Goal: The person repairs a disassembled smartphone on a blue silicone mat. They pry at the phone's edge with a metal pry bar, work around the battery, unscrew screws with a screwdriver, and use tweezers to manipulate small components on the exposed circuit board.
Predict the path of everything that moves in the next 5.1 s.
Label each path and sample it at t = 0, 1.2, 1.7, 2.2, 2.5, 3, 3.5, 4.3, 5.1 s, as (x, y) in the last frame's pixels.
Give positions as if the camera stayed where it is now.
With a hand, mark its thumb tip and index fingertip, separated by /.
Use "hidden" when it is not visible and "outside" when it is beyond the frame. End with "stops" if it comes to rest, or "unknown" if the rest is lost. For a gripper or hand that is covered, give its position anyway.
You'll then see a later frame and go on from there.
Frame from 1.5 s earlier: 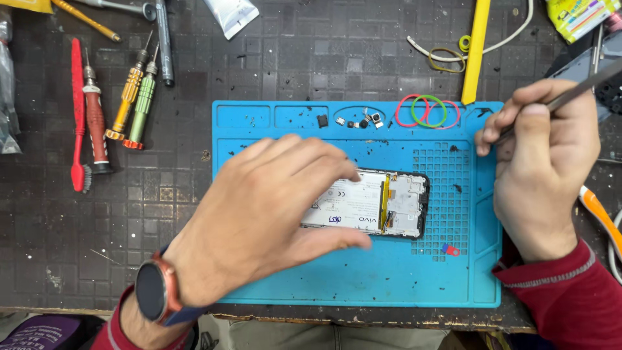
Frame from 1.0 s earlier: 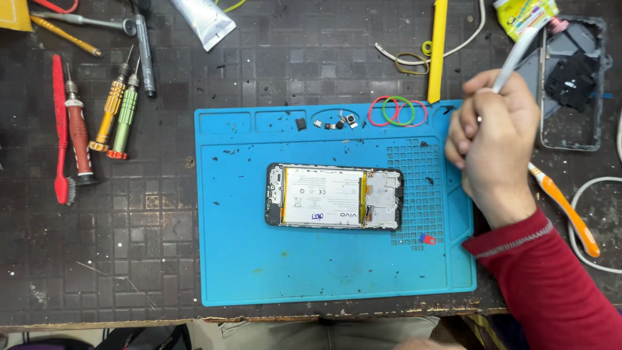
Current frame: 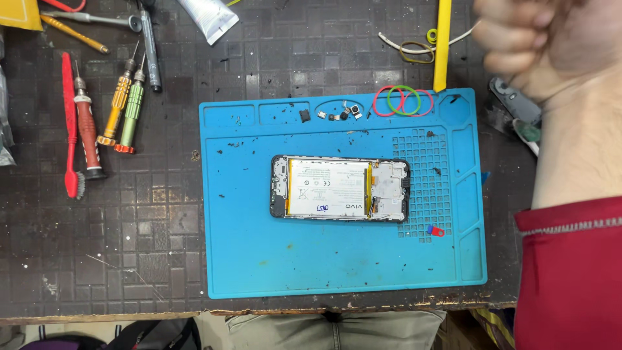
long metal tweezers: hidden (480, 63) (471, 72) (460, 80) (447, 75) (436, 71) (423, 74) (420, 75) (430, 70)
left hand: (442, 326)/(436, 319) (295, 120)/(299, 105) (302, 117)/(298, 104) (293, 106)/(282, 95) (296, 108)/(283, 97) (298, 103)/(285, 96) (306, 118)/(287, 116) (306, 97)/(285, 99) (320, 114)/(291, 129)
right hand: outside/(535, 19) (438, 72)/(446, 61) (426, 79)/(438, 68) (423, 84)/(435, 67) (421, 85)/(433, 65) (421, 75)/(430, 57) (417, 76)/(424, 62) (418, 74)/(423, 62) (429, 67)/(437, 55)

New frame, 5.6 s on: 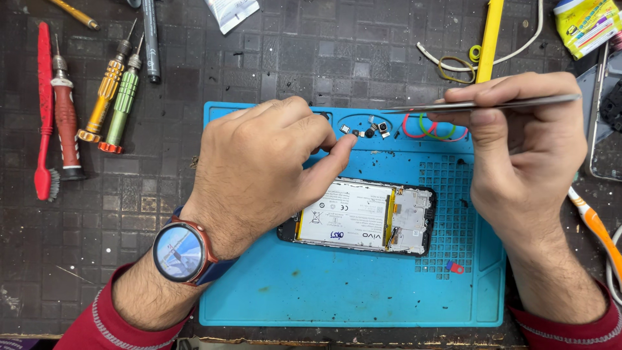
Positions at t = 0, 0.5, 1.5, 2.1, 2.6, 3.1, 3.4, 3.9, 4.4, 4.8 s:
opened smartphone with white battery: (357, 215) (357, 215) (357, 215) (357, 215) (357, 215) (357, 215) (358, 213) (370, 207) (387, 206) (392, 168)
long metal tweezers: (484, 104) (470, 118) (463, 120) (500, 111) (509, 111) (551, 123) (555, 69) (510, 83) (520, 103) (520, 103)
left hand: (348, 143)/(314, 154) (348, 143)/(314, 152) (347, 139)/(310, 150) (327, 119)/(311, 118) (321, 126)/(322, 116) (331, 232)/(336, 135) (303, 242)/(319, 167) (309, 233)/(334, 158) (341, 238)/(384, 133) (363, 161)/(367, 118)
right hand: (476, 101)/(493, 96) (458, 115)/(474, 109) (455, 114)/(472, 111) (476, 109)/(504, 108) (489, 111)/(514, 104) (557, 110)/(543, 94) (548, 92)/(527, 85) (508, 97)/(497, 86) (416, 202)/(408, 181) (415, 180)/(414, 146)

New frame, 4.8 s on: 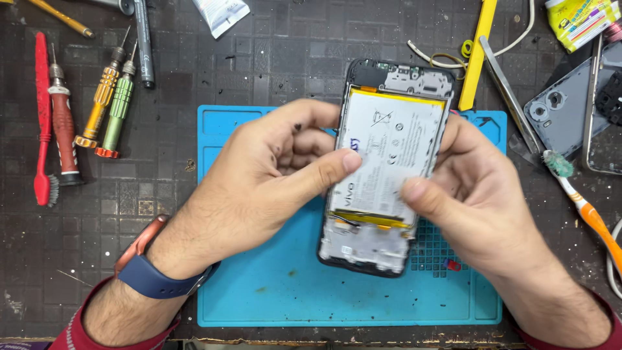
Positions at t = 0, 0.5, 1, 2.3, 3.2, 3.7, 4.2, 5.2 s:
opened smartphone with white battery: (385, 167) (351, 200) (335, 223) (335, 222) (359, 224) stops
dark red metal precision screwdriver: (616, 33) (616, 33) outside (621, 67) (393, 294) (327, 321) (318, 323) hidden
left hand: (353, 161)/(358, 118) (354, 179)/(367, 161) (352, 205)/(361, 187) (344, 262)/(357, 186) (380, 244)/(370, 189) (369, 197)/(370, 185) (364, 199)/(367, 187) (373, 198)/(375, 186)
right hand: (407, 178)/(406, 144) outside/(621, 57) outside outside/(610, 82) (376, 283)/(349, 191) (316, 345)/(281, 260) (317, 347)/(278, 268) (319, 334)/(269, 271)

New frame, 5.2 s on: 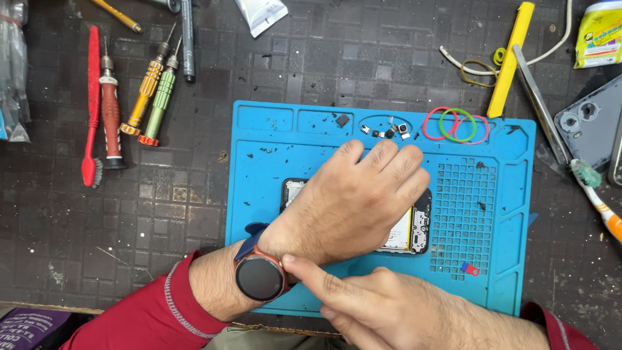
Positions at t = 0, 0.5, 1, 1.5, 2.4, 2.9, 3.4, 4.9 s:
dark red metal precision screwdriver: hidden hidden (369, 293) (529, 186) (456, 214) (443, 217) (464, 225) (462, 219)
left hand: (395, 197)/(398, 186) (393, 200)/(391, 190) (399, 203)/(398, 189) (383, 200)/(390, 187) (377, 202)/(387, 187) (375, 205)/(385, 189) (376, 203)/(387, 188) (396, 210)/(388, 192)
right hand: (335, 324)/(292, 260) (337, 316)/(302, 257) (363, 309)/(354, 291) (492, 177)/(572, 150) (438, 214)/(466, 190) (463, 239)/(444, 220) (468, 239)/(489, 233) (455, 236)/(488, 223)

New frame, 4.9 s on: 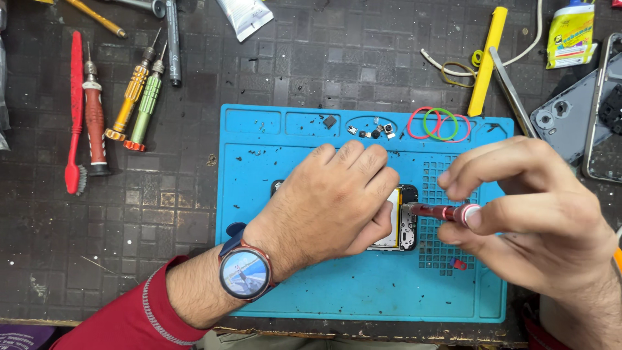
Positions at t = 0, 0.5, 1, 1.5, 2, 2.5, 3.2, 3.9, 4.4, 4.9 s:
dark red metal precision screwdriver: (444, 213) (440, 219) (439, 217) (447, 204) (445, 208) (427, 210) (457, 205) (489, 192) (471, 201) (458, 210)
left hand: (382, 208)/(373, 190) (401, 260)/(379, 188) (392, 267)/(383, 186) (390, 261)/(381, 190) (391, 261)/(384, 187) (391, 261)/(384, 185) (397, 230)/(398, 192) (326, 128)/(313, 121) (304, 117)/(295, 113) (331, 142)/(315, 142)
right hand: (439, 231)/(468, 216) (435, 237)/(460, 234) (442, 231)/(451, 218) (457, 218)/(465, 205) (451, 224)/(462, 209) (437, 223)/(446, 213) (462, 209)/(491, 187) (492, 201)/(546, 171) (472, 201)/(523, 182) (460, 210)/(504, 187)

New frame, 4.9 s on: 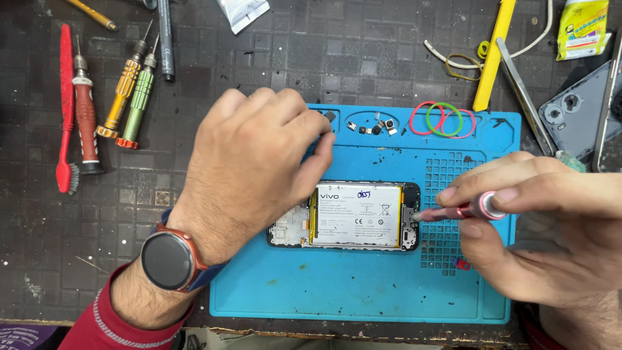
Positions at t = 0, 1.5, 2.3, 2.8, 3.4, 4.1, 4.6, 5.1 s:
opened smartphone with white battery: (343, 215) (349, 217) (344, 202) stops
dark red metal precision screwdriver: (461, 211) (439, 251) (441, 221) (437, 218) (438, 215) (434, 220) (437, 221) (437, 213)
left hand: (328, 140)/(312, 139) (365, 255)/(383, 187) (364, 238)/(379, 173) stops
right hand: (463, 211)/(510, 188) (434, 268)/(448, 262) (455, 236)/(462, 233) (440, 237)/(461, 224) (432, 235)/(459, 222) (439, 242)/(453, 228) (437, 244)/(460, 228) (433, 234)/(452, 213)

